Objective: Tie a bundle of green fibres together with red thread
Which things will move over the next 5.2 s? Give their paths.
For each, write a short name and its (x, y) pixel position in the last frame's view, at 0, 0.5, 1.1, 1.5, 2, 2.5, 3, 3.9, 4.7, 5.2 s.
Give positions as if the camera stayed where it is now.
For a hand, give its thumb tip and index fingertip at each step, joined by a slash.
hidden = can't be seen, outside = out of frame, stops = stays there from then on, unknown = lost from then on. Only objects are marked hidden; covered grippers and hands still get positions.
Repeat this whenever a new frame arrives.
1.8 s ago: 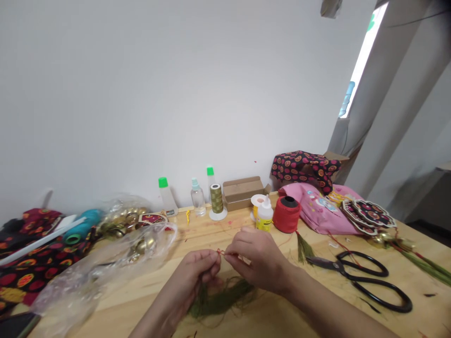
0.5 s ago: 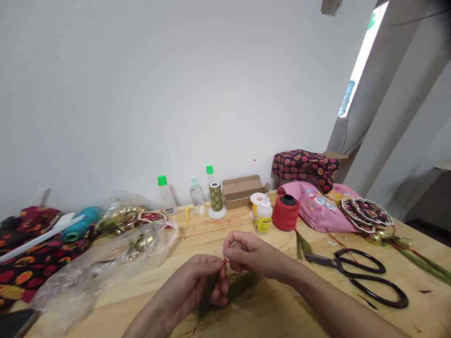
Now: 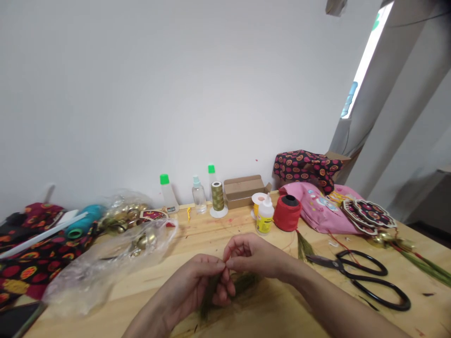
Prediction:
small green fibre bundle: (210, 291) (212, 292) (214, 293) hidden hidden hidden hidden (211, 256) hidden hidden
red thread: (225, 263) (227, 262) (226, 259) (228, 260) (233, 262) (227, 250) (228, 248) (221, 241) (224, 244) (234, 256)
left hand: (225, 268)/(228, 282) (230, 264)/(233, 281) (232, 264)/(231, 287) (230, 266)/(224, 285) (234, 272)/(234, 289) (223, 255)/(227, 269) (227, 250)/(230, 264) (219, 242)/(222, 253) (220, 246)/(225, 262) (230, 258)/(232, 274)
right hand: (226, 266)/(226, 263) (227, 264)/(229, 263) (229, 264)/(228, 264) (228, 252)/(227, 261) (228, 256)/(226, 256) (231, 249)/(230, 254) (225, 248)/(232, 255) (221, 251)/(224, 257) (228, 258)/(227, 262) (231, 245)/(231, 256)

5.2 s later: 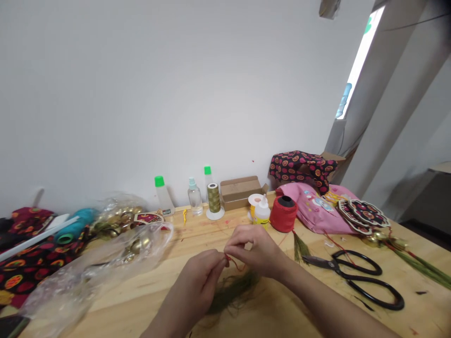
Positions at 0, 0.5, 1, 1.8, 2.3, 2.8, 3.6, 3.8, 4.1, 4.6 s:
small green fibre bundle: hidden hidden hidden hidden hidden hidden (209, 274) (210, 270) (212, 264) (215, 255)
red thread: (230, 259) (226, 254) (228, 256) (218, 243) (220, 246) (233, 266) (221, 247) (222, 247) (227, 259) (227, 245)
left hand: (225, 262)/(228, 278) (221, 259)/(225, 270) (223, 256)/(224, 276) (218, 247)/(224, 253) (217, 250)/(223, 248) (228, 259)/(234, 270) (221, 247)/(213, 269) (224, 251)/(223, 270) (225, 257)/(228, 269) (219, 251)/(226, 257)
right hand: (227, 248)/(227, 259) (230, 251)/(229, 259) (222, 271)/(227, 277) (211, 262)/(220, 248) (224, 253)/(226, 264) (228, 248)/(229, 256) (225, 255)/(226, 261) (223, 256)/(224, 262) (227, 244)/(228, 253) (236, 234)/(236, 243)

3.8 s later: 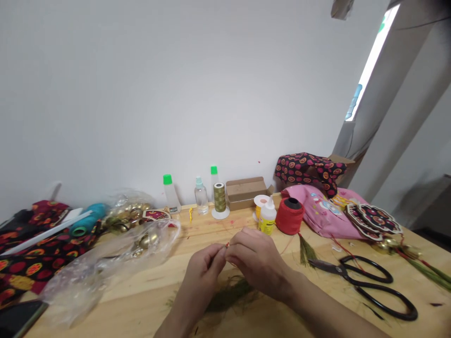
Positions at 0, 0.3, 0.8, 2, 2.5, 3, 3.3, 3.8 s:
small green fibre bundle: (217, 267) (218, 262) (221, 253) (210, 243) (218, 249) (218, 250) (217, 248) (210, 255)
red thread: (228, 246) (233, 258) (233, 243) (225, 242) (227, 250) (229, 247) (225, 246) (230, 238)
left hand: (230, 250)/(228, 269) (231, 256)/(234, 268) (225, 249)/(231, 255) (212, 240)/(216, 243) (220, 248)/(225, 253) (221, 249)/(226, 255) (220, 248)/(224, 256) (219, 242)/(222, 251)
right hand: (229, 254)/(230, 261) (234, 243)/(234, 251) (242, 234)/(242, 242) (240, 245)/(246, 256) (230, 247)/(231, 260) (236, 248)/(236, 249) (235, 234)/(230, 252) (245, 222)/(239, 236)

